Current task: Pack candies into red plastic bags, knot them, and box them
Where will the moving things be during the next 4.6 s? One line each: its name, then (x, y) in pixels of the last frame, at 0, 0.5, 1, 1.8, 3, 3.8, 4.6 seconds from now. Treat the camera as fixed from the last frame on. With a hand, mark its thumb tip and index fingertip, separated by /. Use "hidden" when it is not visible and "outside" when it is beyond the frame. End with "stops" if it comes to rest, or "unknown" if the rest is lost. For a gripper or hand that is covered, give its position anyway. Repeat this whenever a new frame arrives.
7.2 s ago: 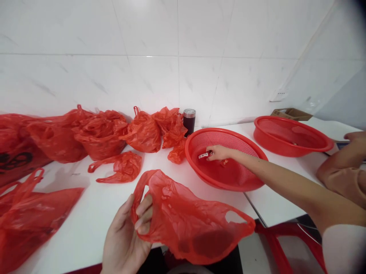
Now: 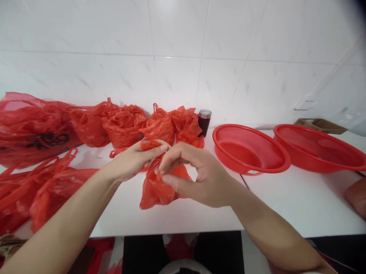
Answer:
red plastic bag: (160, 185) (176, 191) (141, 195) (167, 194) (175, 199) (174, 201) (177, 190)
left hand: (169, 151)/(165, 162) (159, 167)/(168, 163) (109, 182)/(113, 190) (149, 196)/(154, 197) (172, 192)/(175, 183) (161, 185)/(165, 190) (167, 178)/(166, 186)
right hand: (171, 165)/(168, 163) (169, 165)/(163, 166) (218, 161)/(224, 169) (174, 178)/(173, 167) (181, 173)/(184, 173) (182, 182)/(182, 178) (193, 177)/(189, 178)

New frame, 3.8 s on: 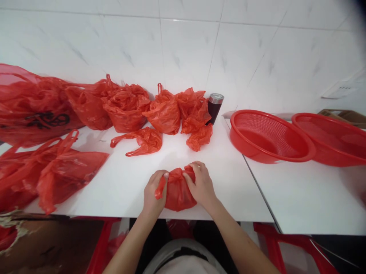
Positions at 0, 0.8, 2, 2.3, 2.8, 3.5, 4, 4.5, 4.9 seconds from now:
red plastic bag: (178, 190) (182, 179) (178, 184) (177, 186) (171, 178) (157, 200) (36, 273) outside outside
left hand: (166, 174)/(169, 179) (172, 166)/(170, 173) (160, 177)/(158, 185) (165, 167)/(175, 173) (149, 156)/(153, 168) (149, 175)/(152, 182) outside/(6, 254) outside outside
right hand: (188, 172)/(188, 167) (199, 167)/(195, 167) (206, 153)/(204, 166) (208, 146)/(199, 157) (210, 138)/(200, 150) (197, 149)/(188, 149) (100, 193)/(108, 195) (54, 227)/(46, 211) (49, 233)/(24, 229)

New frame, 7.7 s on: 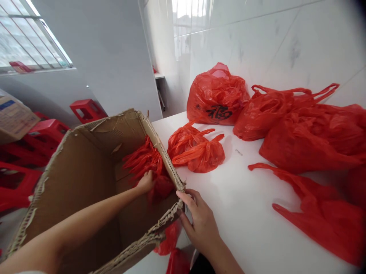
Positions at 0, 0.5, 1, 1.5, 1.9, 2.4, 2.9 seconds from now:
knotted red bag of candies: (160, 186) (160, 177) (160, 182) (160, 182) hidden hidden hidden
knotted red bag of candies: (203, 155) (203, 155) (203, 155) (198, 146) (132, 175) (158, 196) (161, 191)
left hand: (159, 182)/(158, 177) (172, 185)/(172, 182) unknown

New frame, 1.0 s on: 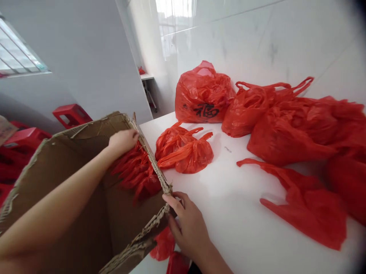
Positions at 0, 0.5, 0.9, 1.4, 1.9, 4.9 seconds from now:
knotted red bag of candies: (192, 155) (184, 146) (117, 181) (151, 200) (153, 194) hidden
knotted red bag of candies: (173, 142) (173, 142) (173, 142) (173, 142) (173, 142) (143, 199)

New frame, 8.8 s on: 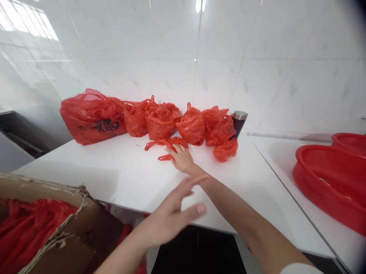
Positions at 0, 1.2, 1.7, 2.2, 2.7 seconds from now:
red plastic colander basket: (333, 184) (333, 184) outside (303, 173) (298, 173)
crumpled empty red plastic bag: (172, 146) (210, 175) (217, 202) (224, 196) (224, 184)
right hand: (174, 160)/(167, 153) (237, 189)/(215, 178) (318, 188)/(316, 177) (277, 150)/(279, 140) (253, 161)/(256, 152)

